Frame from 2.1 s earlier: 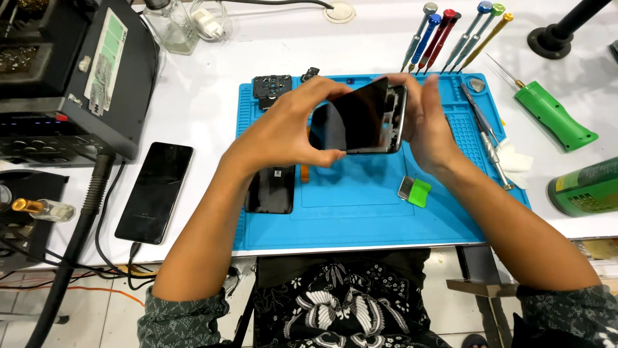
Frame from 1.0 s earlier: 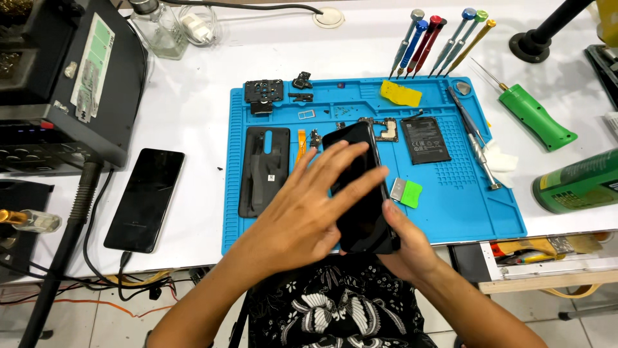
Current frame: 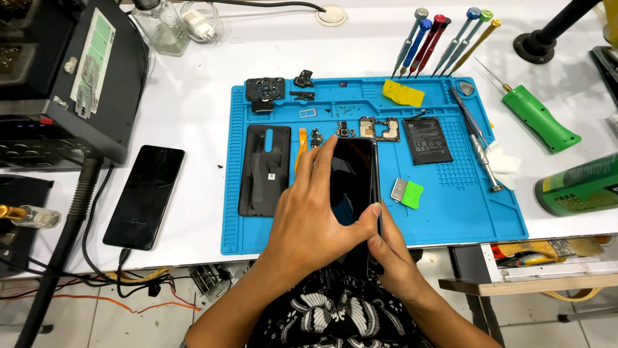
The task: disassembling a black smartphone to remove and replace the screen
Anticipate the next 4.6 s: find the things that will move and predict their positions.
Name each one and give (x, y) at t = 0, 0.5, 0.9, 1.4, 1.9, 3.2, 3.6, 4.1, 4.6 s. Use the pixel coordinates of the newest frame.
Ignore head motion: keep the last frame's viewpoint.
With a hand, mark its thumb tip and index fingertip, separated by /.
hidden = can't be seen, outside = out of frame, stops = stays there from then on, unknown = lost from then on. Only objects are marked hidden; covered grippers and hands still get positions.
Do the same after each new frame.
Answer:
black smartphone screen and frame: (355, 201) (380, 220) (384, 237) (355, 213) (351, 224) (361, 249) stops
small green pry tool with metal blade: (409, 194) (409, 194) (409, 194) (409, 194) (414, 195) (402, 185) (398, 187) (397, 189) (390, 199)
left hand: (374, 209)/(336, 136) (343, 203)/(369, 168) (383, 267)/(403, 187) (355, 242)/(368, 174) (342, 223)/(367, 191) (348, 242)/(386, 230) (350, 243)/(387, 232) (351, 243)/(388, 234) (351, 243)/(389, 238)
right hand: (371, 231)/(355, 208) (422, 227)/(348, 214) (421, 224)/(389, 230) (396, 215)/(355, 217) (399, 204)/(414, 186) (401, 192)/(389, 190) (398, 193)/(390, 190) (400, 194)/(389, 191) (403, 196)/(383, 192)

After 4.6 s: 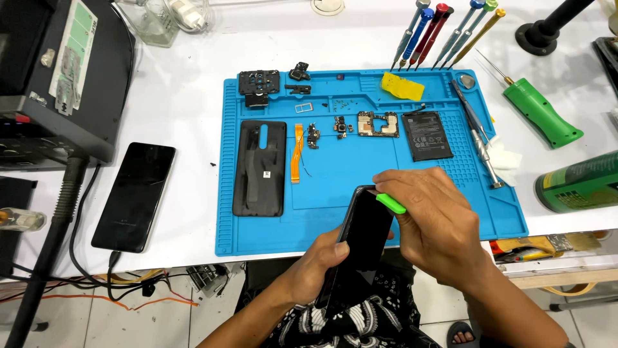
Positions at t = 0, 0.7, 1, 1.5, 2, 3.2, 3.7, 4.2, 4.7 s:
small green pry tool with metal blade: (389, 202) (395, 193) (389, 193) (404, 190) (403, 194) (413, 193) (411, 200) (412, 186) (408, 193)
left hand: (348, 242)/(386, 236) (341, 232)/(386, 232) (345, 234)/(386, 234) (350, 238)/(387, 230) (349, 239)/(386, 231) (350, 242)/(386, 248) (349, 243)/(386, 247) (349, 241)/(385, 250) (346, 239)/(383, 253)
right hand: (401, 193)/(380, 189) (384, 200)/(383, 171) (399, 189)/(392, 185) (393, 193)/(393, 187) (393, 196)/(393, 189) (398, 200)/(397, 195) (397, 203)/(396, 196) (397, 198)/(397, 199) (393, 197)/(395, 196)

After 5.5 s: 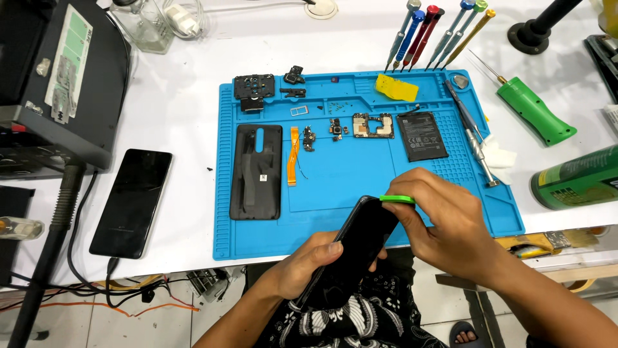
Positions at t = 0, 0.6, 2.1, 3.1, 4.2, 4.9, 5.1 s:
black smartphone screen and frame: (349, 252) (347, 253) (347, 256) (339, 245) stops
small green pry tool with metal blade: (396, 199) (393, 202) (396, 205) (412, 183) (384, 197) stops
left hand: (342, 243)/(377, 256) (341, 243)/(377, 256) (341, 248)/(382, 252) (321, 240)/(367, 248) (319, 241)/(367, 245) (325, 237)/(364, 250) (326, 238)/(362, 251)
right hand: (388, 201)/(388, 199) (387, 200)/(386, 199) (384, 209)/(384, 204) (407, 191)/(395, 184) (385, 197)/(374, 190) (379, 201)/(372, 191) (377, 200)/(373, 192)

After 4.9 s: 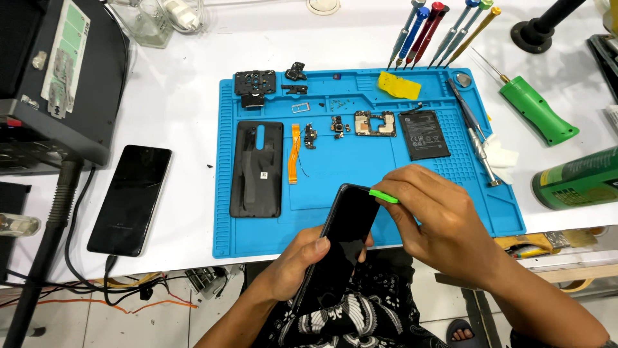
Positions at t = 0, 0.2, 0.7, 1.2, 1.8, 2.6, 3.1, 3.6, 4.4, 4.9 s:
black smartphone screen and frame: (338, 246) (337, 247) (340, 251) (341, 254) (340, 253) (342, 256) (339, 254) (339, 254) (346, 259) (347, 264)
small green pry tool with metal blade: (383, 196) (384, 195) (394, 192) (398, 193) (397, 200) (402, 195) (396, 200) (397, 203) (414, 208) (415, 211)
left hand: (328, 237)/(366, 250) (329, 238)/(365, 251) (331, 241)/(370, 252) (334, 244)/(372, 255) (333, 242)/(371, 255) (334, 244)/(370, 265) (332, 242)/(369, 261) (334, 242)/(370, 258) (336, 258)/(378, 222) (336, 259)/(381, 226)
right hand: (382, 200)/(376, 191) (380, 199)/(376, 191) (387, 202)/(384, 200) (389, 206)/(387, 206) (388, 208)/(389, 202) (393, 208)/(397, 213) (389, 211)/(393, 206) (388, 212)/(392, 206) (406, 221)/(396, 218) (404, 226)/(401, 223)

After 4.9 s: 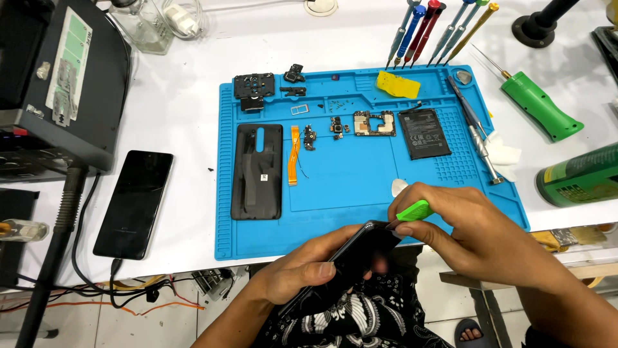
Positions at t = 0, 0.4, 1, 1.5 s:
black smartphone screen and frame: (345, 266) (340, 254) stops
small green pry tool with metal blade: (412, 212) (403, 207) stops
left hand: (332, 262)/(380, 227) (333, 244)/(373, 210) (336, 241)/(369, 207) (336, 241)/(368, 205)
right hand: (401, 227)/(398, 224) (392, 216)/(391, 204) (384, 212)/(384, 203) (388, 214)/(386, 203)

